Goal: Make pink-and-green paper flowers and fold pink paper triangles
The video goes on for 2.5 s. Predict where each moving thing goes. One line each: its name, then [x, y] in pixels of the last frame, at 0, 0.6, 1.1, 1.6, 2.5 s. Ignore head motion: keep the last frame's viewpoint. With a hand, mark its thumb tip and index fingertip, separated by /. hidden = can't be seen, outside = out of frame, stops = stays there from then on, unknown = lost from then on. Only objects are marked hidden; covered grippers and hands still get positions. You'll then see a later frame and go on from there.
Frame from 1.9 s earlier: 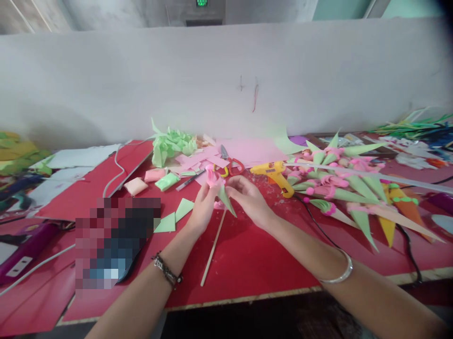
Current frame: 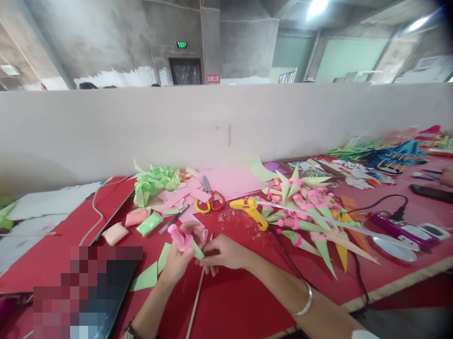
pink-and-green paper flower: [185, 243] [266, 209] [309, 169] [295, 182] [295, 181]
left hand: [197, 244]/[204, 230] [212, 258]/[218, 232] [206, 243]/[216, 236] [201, 238]/[212, 236] [203, 238]/[213, 238]
right hand: [199, 264]/[203, 268] [314, 232]/[310, 242] [324, 150]/[327, 157] [299, 169]/[301, 174] [306, 176]/[307, 180]

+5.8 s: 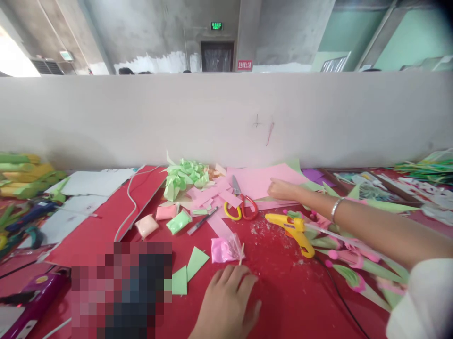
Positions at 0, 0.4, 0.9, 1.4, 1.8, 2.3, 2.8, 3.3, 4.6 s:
red-and-yellow scissors: [239, 202] [239, 198] [239, 189] [231, 190] [248, 194] [245, 207] stops
pink paper sheet: [263, 181] [263, 178] [263, 175] [268, 171] [300, 149] [282, 212] outside outside [257, 298]
left hand: [254, 296]/[257, 279] [256, 216]/[251, 213] [246, 197]/[243, 196] [231, 191]/[231, 193] [258, 205]/[252, 204] [261, 249]/[262, 238] unknown

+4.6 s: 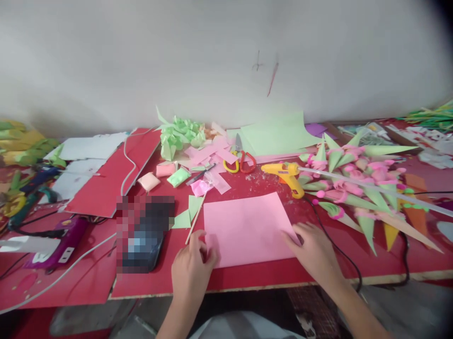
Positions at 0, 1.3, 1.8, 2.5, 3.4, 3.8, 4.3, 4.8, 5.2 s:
left hand: [209, 248]/[206, 239] [250, 252]/[245, 227] [247, 253]/[243, 226] [269, 257]/[267, 232] [246, 253]/[245, 230] [263, 256]/[265, 226] [231, 260]/[237, 232] [211, 259]/[218, 236] [210, 265]/[216, 237]
right hand: [284, 230]/[296, 246] [287, 231]/[291, 244] [287, 229]/[291, 244] [287, 227]/[287, 239] [267, 231]/[258, 214] [263, 234]/[258, 213] [263, 235]/[259, 214] [233, 285]/[218, 261] [270, 286]/[255, 264]

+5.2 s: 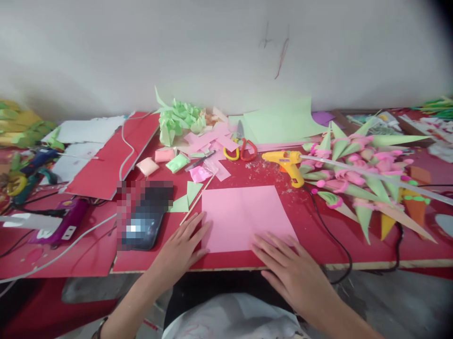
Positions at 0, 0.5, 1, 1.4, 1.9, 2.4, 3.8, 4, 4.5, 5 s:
pink paper sheet: [245, 218] [247, 218] [250, 224] [283, 213] [240, 243] [250, 266] [249, 266] [230, 263] [256, 239] [238, 229]
left hand: [206, 247]/[212, 222] [206, 249]/[219, 231] [219, 265]/[226, 255] [243, 253]/[242, 250] [181, 240]/[195, 242] [217, 230]/[226, 224] [225, 245]/[223, 247] [202, 234]/[202, 237] [178, 218]/[182, 221] [215, 226]/[202, 196]
right hand: [262, 266]/[249, 247] [302, 256]/[294, 246] [255, 263]/[247, 260] [254, 243]/[248, 246] [336, 212]/[331, 229] [278, 231]/[271, 225] [279, 229]/[279, 240] [308, 211]/[306, 219] [283, 216]/[280, 222] [257, 222]/[264, 214]

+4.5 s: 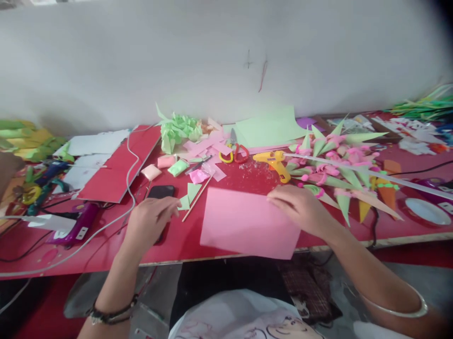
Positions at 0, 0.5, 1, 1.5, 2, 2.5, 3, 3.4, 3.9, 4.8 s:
pink paper sheet: [248, 223] [232, 215] [243, 213] [245, 224] [233, 190] [238, 194] [237, 197] [236, 195] [237, 201] [259, 199]
left hand: [181, 207]/[185, 212] [213, 214]/[201, 190] [245, 230]/[211, 178] [242, 230]/[217, 181] [191, 205]/[167, 173] [221, 166]/[225, 135] [234, 141]/[226, 160] [230, 140]/[217, 162] [193, 156]/[184, 172] [173, 220]/[173, 212]
right hand: [268, 201]/[267, 208] [249, 209]/[254, 202] [236, 249]/[236, 225] [234, 231]/[232, 226] [280, 184]/[272, 184] [288, 180]/[276, 179] [286, 179]/[274, 178] [286, 178]/[273, 177] [294, 178]/[284, 181] [278, 200]/[271, 195]

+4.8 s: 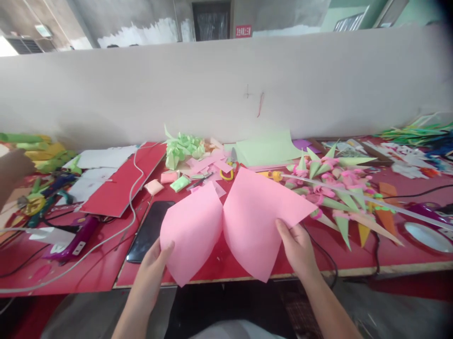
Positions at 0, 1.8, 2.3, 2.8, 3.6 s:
pink paper sheet: [258, 218] [232, 234] [235, 233] [238, 225] [237, 232]
pink paper half-sheet: [193, 231] [196, 109] [265, 150] [257, 157] [257, 157]
left hand: [173, 237]/[173, 229] [196, 143]/[199, 155] [248, 162]/[254, 151] [185, 211]/[210, 197] [221, 249]/[214, 227]
right hand: [276, 220]/[271, 215] [240, 259]/[227, 250] [237, 261]/[228, 250] [258, 245]/[244, 242] [262, 235]/[263, 246]

